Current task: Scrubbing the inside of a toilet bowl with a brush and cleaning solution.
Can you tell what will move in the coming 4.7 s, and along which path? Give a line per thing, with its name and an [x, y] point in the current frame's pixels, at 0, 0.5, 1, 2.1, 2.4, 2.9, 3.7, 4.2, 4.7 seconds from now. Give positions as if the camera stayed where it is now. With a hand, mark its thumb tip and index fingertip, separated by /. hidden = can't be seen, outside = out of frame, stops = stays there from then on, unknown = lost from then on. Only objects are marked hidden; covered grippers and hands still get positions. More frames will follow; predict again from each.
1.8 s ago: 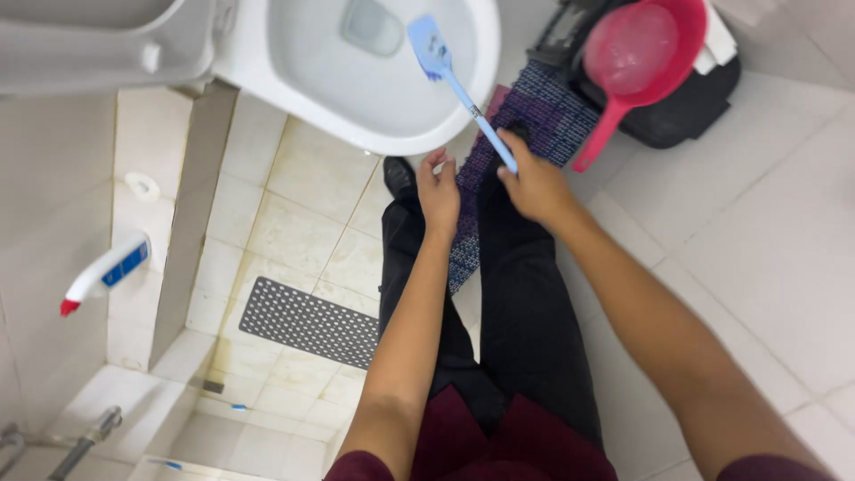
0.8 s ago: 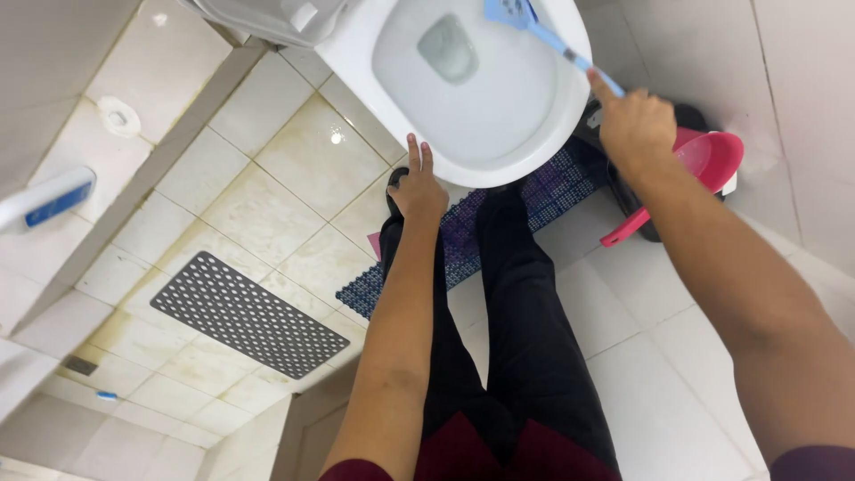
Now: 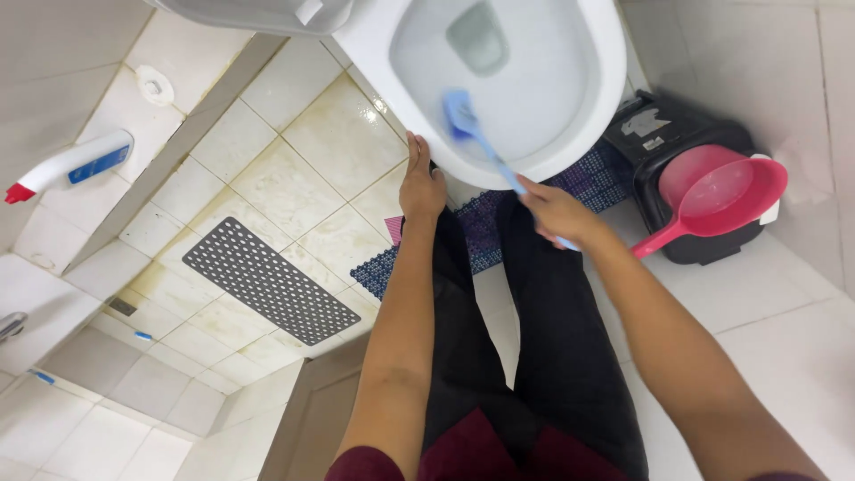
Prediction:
blue long-handled toilet brush: [500, 163] [465, 150] [426, 110] [444, 112] [465, 96] [614, 47] [556, 108] [468, 130] [451, 113]
left hand: [435, 171]/[418, 131] [428, 172]/[417, 132] [427, 174]/[422, 134] [428, 181]/[420, 135] [422, 180]/[416, 129] [430, 180]/[416, 128] stops
right hand: [525, 199]/[515, 176] [492, 190]/[481, 173] [439, 114]/[430, 109] [448, 133]/[451, 116] [467, 121]/[471, 104] [627, 75]/[590, 30] [569, 163]/[562, 135] [477, 162]/[473, 139] [460, 141]/[462, 122]

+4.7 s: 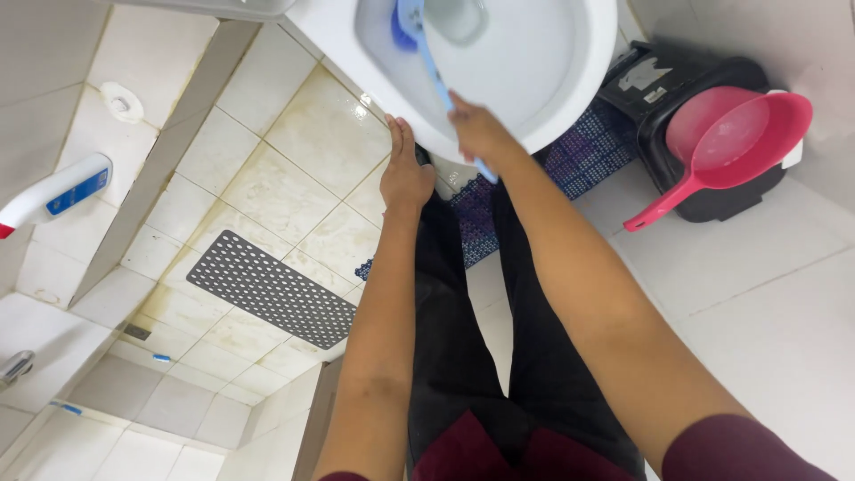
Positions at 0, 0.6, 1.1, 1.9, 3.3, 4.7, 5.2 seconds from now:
blue long-handled toilet brush: [438, 84] [421, 101] [440, 30] [416, 92] [588, 18] [550, 115] [480, 96]
left hand: [423, 168]/[397, 111] [414, 160]/[394, 112] [428, 156]/[398, 109] [431, 148]/[409, 114] [460, 147]/[421, 115] [471, 186]/[450, 139] [462, 202]/[455, 154]
right hand: [452, 114]/[452, 93] [447, 138]/[439, 115] [456, 77]/[449, 58] [433, 109]/[426, 90] [625, 96]/[606, 48] [568, 148]/[564, 127] [479, 136]/[487, 102]

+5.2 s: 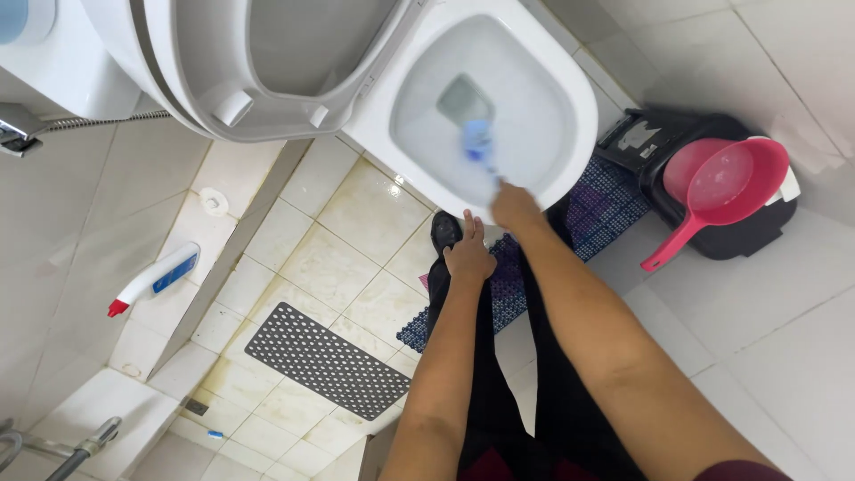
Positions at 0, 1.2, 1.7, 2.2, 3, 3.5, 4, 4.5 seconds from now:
blue long-handled toilet brush: [493, 171] [582, 231] [526, 281] [418, 287] [402, 293] [523, 255] [589, 220] [573, 149]
chrome bidet sprayer: outside outside outside outside [180, 223] [470, 203] [457, 158] [451, 149]
left hand: [486, 259]/[477, 219] [529, 246]/[530, 235] [210, 222]/[238, 239] outside [201, 203]/[204, 199] [484, 209]/[457, 193] [477, 161]/[472, 172] [462, 155]/[456, 168]
right hand: [495, 203]/[499, 175] [606, 304]/[571, 284] [549, 319]/[525, 304] [438, 308]/[430, 306] [410, 317]/[406, 312] [528, 290]/[518, 274] [597, 251]/[587, 235] [583, 184]/[586, 162]

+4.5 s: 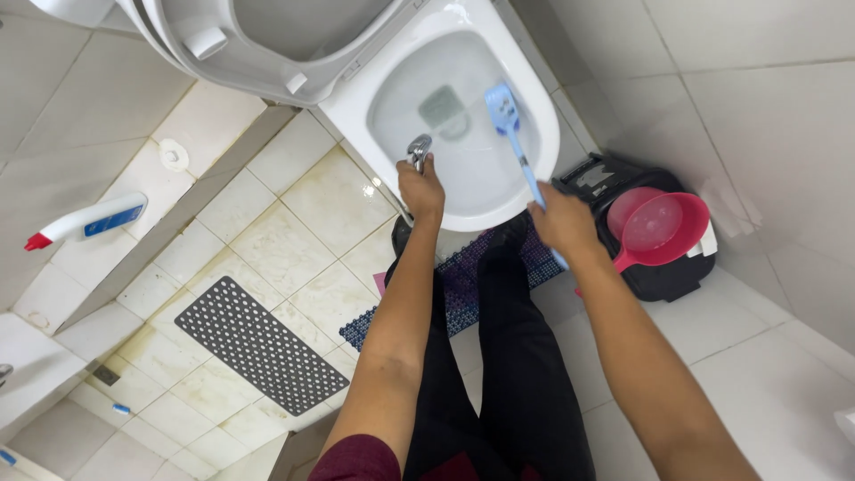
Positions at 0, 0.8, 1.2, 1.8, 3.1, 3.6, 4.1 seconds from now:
blue long-handled toilet brush: [526, 171] [523, 160] [486, 217] [444, 209] [419, 146] [437, 154] [432, 170]
chrome bidet sprayer: [419, 151] [429, 180] [412, 177] [414, 172] stops
left hand: [429, 159]/[421, 170] [437, 185]/[426, 192] [430, 183]/[403, 191] [426, 184]/[407, 187] [445, 183]/[432, 189] [436, 180]/[422, 191] [424, 192]/[418, 188]
right hand: [530, 205]/[536, 186] [539, 190]/[545, 170] [492, 231]/[493, 235] [456, 239]/[456, 223] [447, 184]/[446, 172] [456, 190]/[452, 180] [453, 202]/[453, 183]

